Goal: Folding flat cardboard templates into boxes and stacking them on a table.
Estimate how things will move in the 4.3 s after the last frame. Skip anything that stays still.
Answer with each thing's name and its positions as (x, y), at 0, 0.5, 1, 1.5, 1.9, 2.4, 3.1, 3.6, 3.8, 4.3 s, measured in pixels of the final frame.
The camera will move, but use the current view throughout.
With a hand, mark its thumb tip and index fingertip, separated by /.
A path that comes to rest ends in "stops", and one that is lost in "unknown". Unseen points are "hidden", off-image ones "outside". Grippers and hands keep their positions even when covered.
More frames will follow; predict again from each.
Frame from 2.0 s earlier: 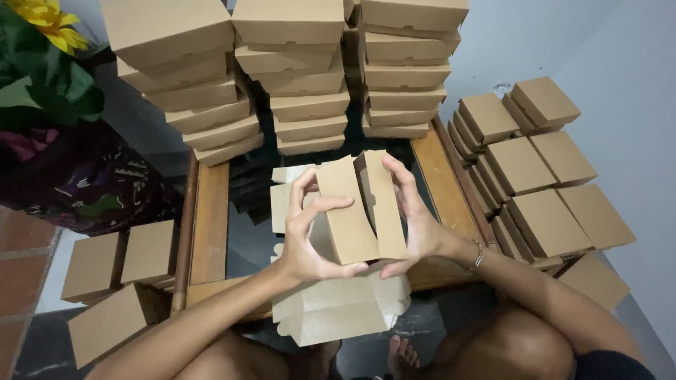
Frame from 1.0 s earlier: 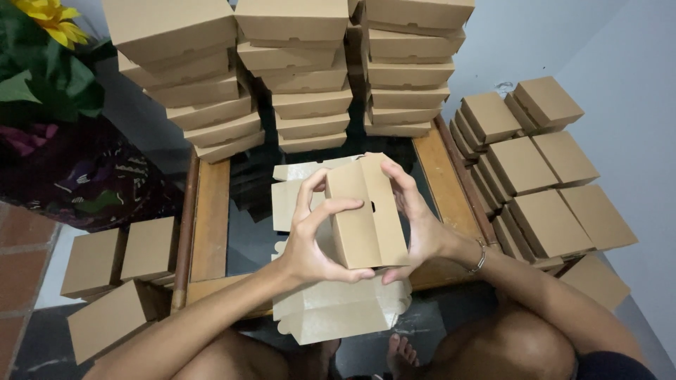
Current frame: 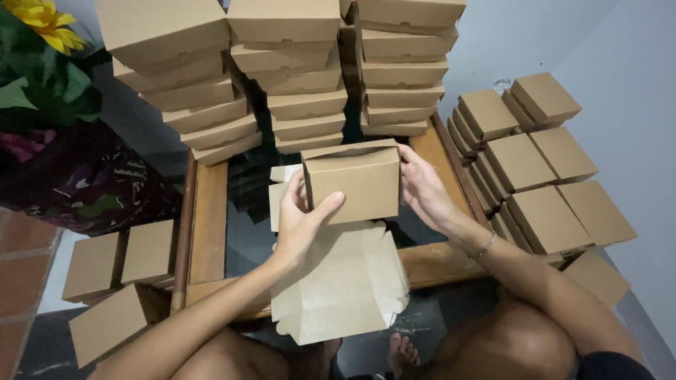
folded brown cardboard box: (352, 183) (350, 187) (350, 182) (344, 181) (355, 183) (331, 196) (325, 196) (370, 188) (413, 175) (548, 133)
left hand: (346, 198)/(323, 165) (335, 186)/(299, 148) (331, 191)/(307, 155) (303, 185)/(292, 149) (334, 208)/(324, 167) (344, 225)/(317, 167) (326, 230)/(322, 201) (299, 203)/(294, 174) (305, 208)/(301, 181) (304, 209)/(304, 188)
right hand: (408, 161)/(386, 141) (387, 177)/(382, 146) (383, 181)/(384, 143) (369, 208)/(399, 143) (382, 195)/(380, 165) (348, 231)/(345, 174) (343, 231)/(344, 193) (389, 223)/(398, 183) (422, 217)/(441, 174) (532, 178)/(570, 148)

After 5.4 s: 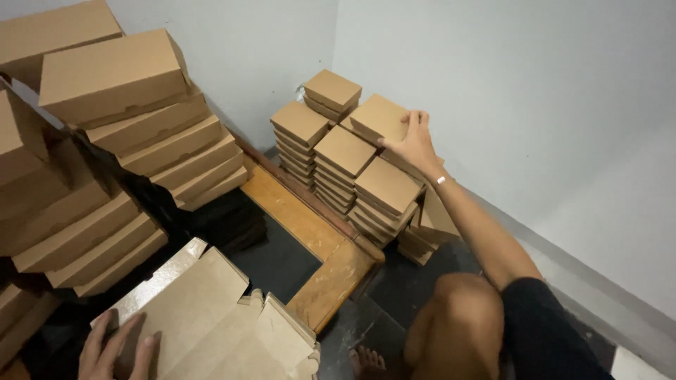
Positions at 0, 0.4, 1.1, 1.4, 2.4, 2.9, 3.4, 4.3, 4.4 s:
folded brown cardboard box: (382, 120) (371, 119) (370, 127) stops
flat cardboard box template: (211, 329) (211, 329) (211, 329) (211, 329) (211, 329) (226, 353) stops
left hand: (154, 343)/(142, 324) (152, 343)/(139, 325) (141, 338)/(120, 324) (139, 336)/(101, 315) (140, 332)/(118, 308) (140, 334)/(121, 314) (124, 338)/(130, 319) (156, 340)/(140, 318) (158, 340)/(137, 316)
right hand: (378, 141)/(404, 119) (365, 132)/(389, 115) (220, 263)/(207, 235) (164, 341)/(135, 302) (162, 332)/(136, 298) (157, 336)/(133, 308) (159, 330)/(139, 312) (163, 337)/(138, 321) (166, 342)/(138, 319)

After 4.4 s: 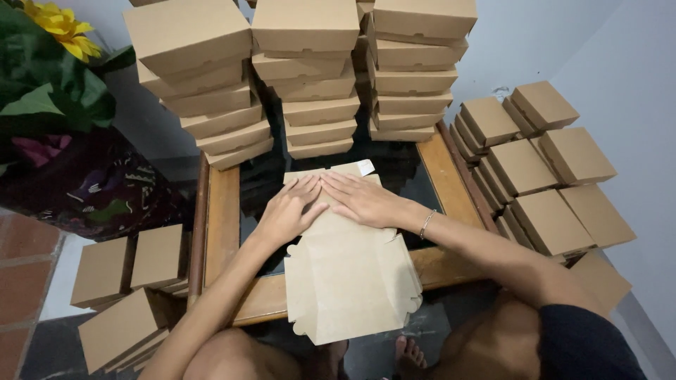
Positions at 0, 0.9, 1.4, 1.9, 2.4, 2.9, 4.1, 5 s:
flat cardboard box template: (343, 252) (344, 251) (345, 251) (346, 251) (343, 244) (339, 247) (342, 242) (339, 221)
left hand: (327, 205)/(320, 183) (329, 211)/(312, 172) (330, 215)/(305, 170) (325, 214)/(304, 169) (318, 212)/(304, 160) (321, 204)/(317, 175) (348, 244)/(347, 236) (347, 249)/(346, 220)
right hand: (334, 209)/(323, 184) (367, 216)/(360, 181) (375, 214)/(369, 180) (330, 210)/(319, 185) (314, 201)/(300, 191) (337, 196)/(333, 186) (330, 170)/(335, 171) (327, 142)/(329, 141)

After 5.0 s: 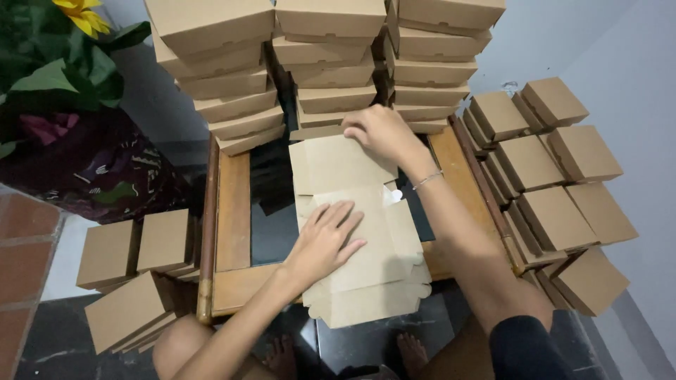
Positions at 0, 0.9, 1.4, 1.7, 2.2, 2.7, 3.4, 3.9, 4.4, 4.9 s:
flat cardboard box template: (352, 213) (357, 227) (360, 233) (361, 235) (352, 227) (358, 231) stops
left hand: (362, 242)/(362, 213) (360, 236)/(350, 198) (354, 232)/(346, 205) (344, 233)/(342, 211) (300, 206)/(306, 205) (310, 196)/(310, 191) (343, 220)/(346, 199) (414, 250)/(386, 187) (393, 236)/(379, 185) (338, 225)/(319, 176)
right hand: (346, 132)/(346, 131) (375, 170)/(369, 165) (378, 194)/(357, 196) (374, 214)/(351, 201) (371, 219)/(351, 201) (377, 222)/(356, 207) (362, 258)/(348, 221) (382, 228)/(388, 186) (385, 228)/(394, 183) (380, 223)/(391, 182)

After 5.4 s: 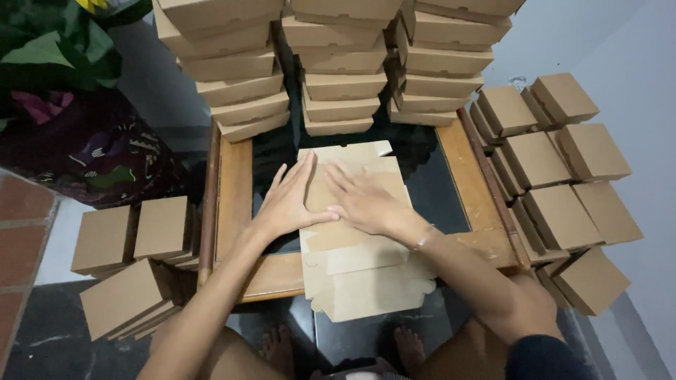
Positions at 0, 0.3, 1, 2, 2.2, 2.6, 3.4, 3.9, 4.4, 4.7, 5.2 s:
left hand: (337, 218)/(310, 154) (326, 218)/(309, 151) (341, 214)/(322, 166) (411, 147)/(416, 158) (399, 141)/(401, 160) (332, 135)/(333, 157) (316, 155)/(326, 167) (324, 162)/(325, 170) (328, 190)/(327, 176) (328, 216)/(321, 179) (325, 232)/(325, 174)
right hand: (333, 209)/(327, 174) (304, 209)/(303, 176) (385, 202)/(385, 173) (397, 200)/(392, 173) (392, 199)/(397, 169) (389, 200)/(394, 169) (319, 211)/(321, 179) (312, 212)/(317, 186) (392, 187)/(383, 165) (409, 213)/(395, 168) (405, 209)/(392, 173)

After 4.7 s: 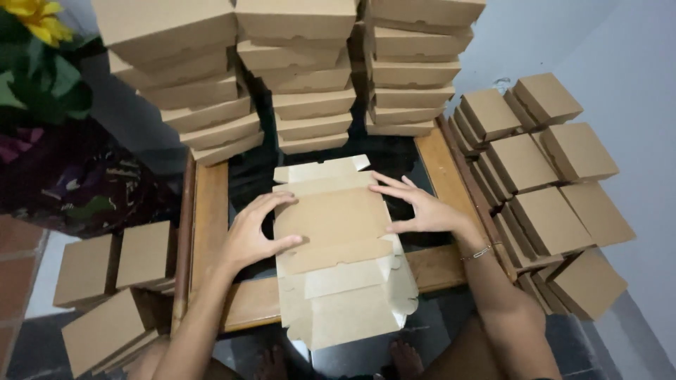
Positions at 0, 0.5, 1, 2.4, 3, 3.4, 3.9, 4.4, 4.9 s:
flat cardboard box template: (336, 236) (336, 236) (338, 242) (332, 245) (334, 250) (333, 245) (337, 258) (339, 260) (342, 264)
left hand: (302, 241)/(295, 203) (295, 262)/(299, 198) (302, 225)/(298, 195) (293, 174)/(291, 168) (265, 167)/(290, 175) (285, 142)/(314, 174) (342, 199)/(355, 196) (347, 232)/(356, 200) (345, 241)/(351, 205)
right hand: (386, 232)/(370, 187) (382, 228)/(367, 192) (383, 186)/(373, 190) (321, 251)/(320, 209) (320, 252)/(318, 211) (320, 249)/(342, 253) (343, 257)/(340, 243) (341, 243)/(342, 218) (383, 212)/(379, 208)

